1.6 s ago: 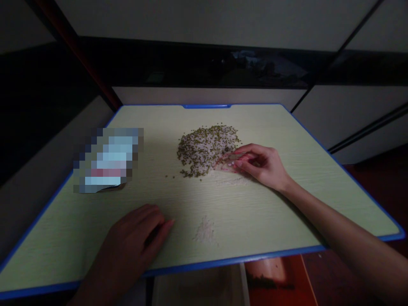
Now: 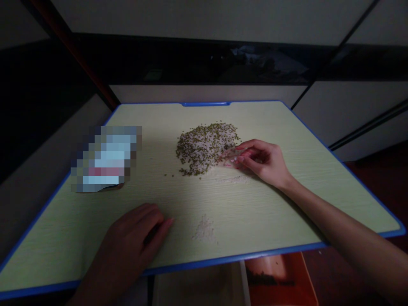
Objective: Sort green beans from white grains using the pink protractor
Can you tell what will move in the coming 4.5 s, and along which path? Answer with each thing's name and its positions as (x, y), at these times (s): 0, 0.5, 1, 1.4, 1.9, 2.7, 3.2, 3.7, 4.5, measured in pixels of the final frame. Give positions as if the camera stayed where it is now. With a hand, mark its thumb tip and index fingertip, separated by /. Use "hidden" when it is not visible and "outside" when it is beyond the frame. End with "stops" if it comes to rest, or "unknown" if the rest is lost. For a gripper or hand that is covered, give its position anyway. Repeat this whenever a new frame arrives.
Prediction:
pink transparent protractor: (230, 157) (230, 156) (228, 157) (229, 158) (231, 160) (229, 157) (227, 157) (227, 161) (226, 164)

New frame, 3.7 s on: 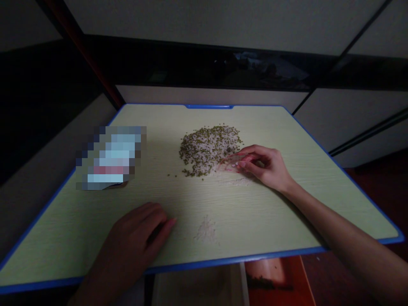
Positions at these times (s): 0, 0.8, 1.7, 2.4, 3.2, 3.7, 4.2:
pink transparent protractor: (229, 163) (229, 167) (226, 167) (230, 162) (231, 159) (231, 157) (233, 155)
right hand: (240, 164)/(235, 158) (238, 166)/(234, 160) (234, 169)/(231, 162) (240, 163)/(235, 158) (240, 161)/(236, 155) (240, 160)/(235, 154) (241, 159)/(238, 151)

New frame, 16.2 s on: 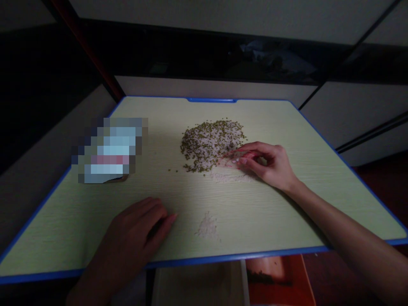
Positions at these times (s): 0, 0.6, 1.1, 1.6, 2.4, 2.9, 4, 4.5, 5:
pink transparent protractor: (231, 159) (231, 159) (229, 159) (227, 158) (225, 159) (226, 162) stops
right hand: (240, 160)/(234, 154) (239, 161)/(234, 155) (238, 160)/(232, 155) (236, 160)/(230, 154) (234, 162)/(228, 154) stops

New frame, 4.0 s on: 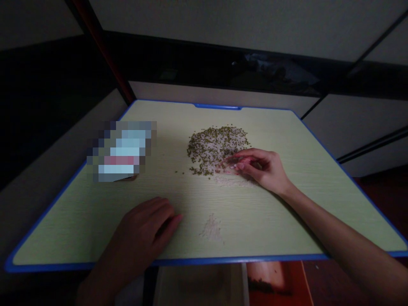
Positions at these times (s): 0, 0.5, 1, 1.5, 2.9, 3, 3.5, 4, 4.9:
pink transparent protractor: (229, 164) (229, 164) (228, 166) (227, 167) (221, 168) (220, 168) (219, 167) (218, 168) (216, 176)
right hand: (237, 166)/(231, 159) (235, 166)/(231, 158) (236, 168)/(231, 161) (234, 169)/(229, 163) (230, 169)/(224, 163) (230, 169)/(225, 164) (230, 169)/(224, 163) (227, 170)/(221, 164) (225, 177)/(217, 173)

